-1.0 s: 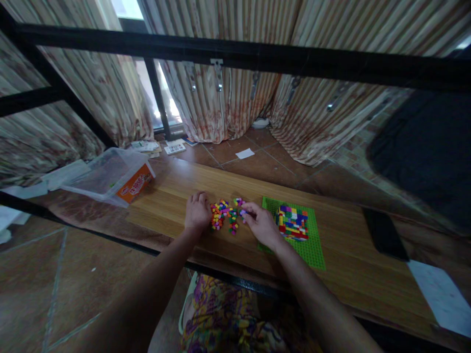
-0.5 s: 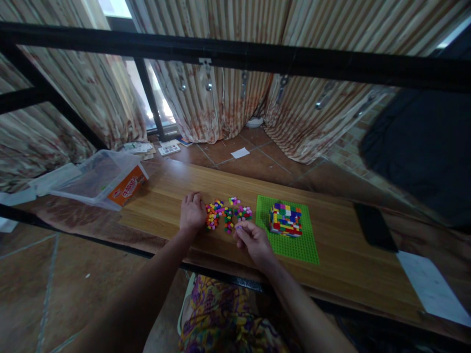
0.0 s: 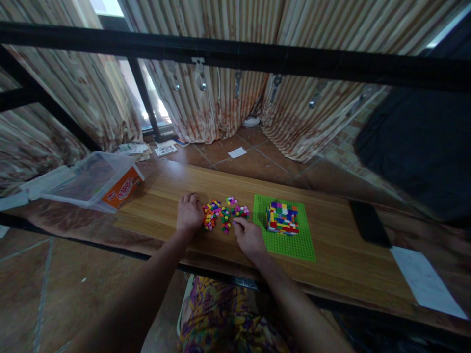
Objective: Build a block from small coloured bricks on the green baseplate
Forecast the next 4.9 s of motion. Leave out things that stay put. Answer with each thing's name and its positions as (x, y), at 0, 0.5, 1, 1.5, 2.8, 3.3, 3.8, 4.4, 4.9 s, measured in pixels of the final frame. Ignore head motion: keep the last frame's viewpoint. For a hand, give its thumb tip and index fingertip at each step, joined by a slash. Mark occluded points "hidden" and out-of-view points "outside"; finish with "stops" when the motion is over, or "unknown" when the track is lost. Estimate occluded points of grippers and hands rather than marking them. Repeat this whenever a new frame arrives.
small light purple brick: (234, 222) (254, 231) (305, 219) (294, 213) (301, 217) (294, 212) (297, 213) hidden hidden
right hand: (235, 224)/(230, 223) (255, 232)/(251, 228) (304, 220)/(302, 221) (297, 215)/(293, 214) (303, 218)/(299, 217) (296, 215)/(293, 212) (301, 216)/(297, 215) (300, 216)/(294, 209) (303, 209)/(301, 206)

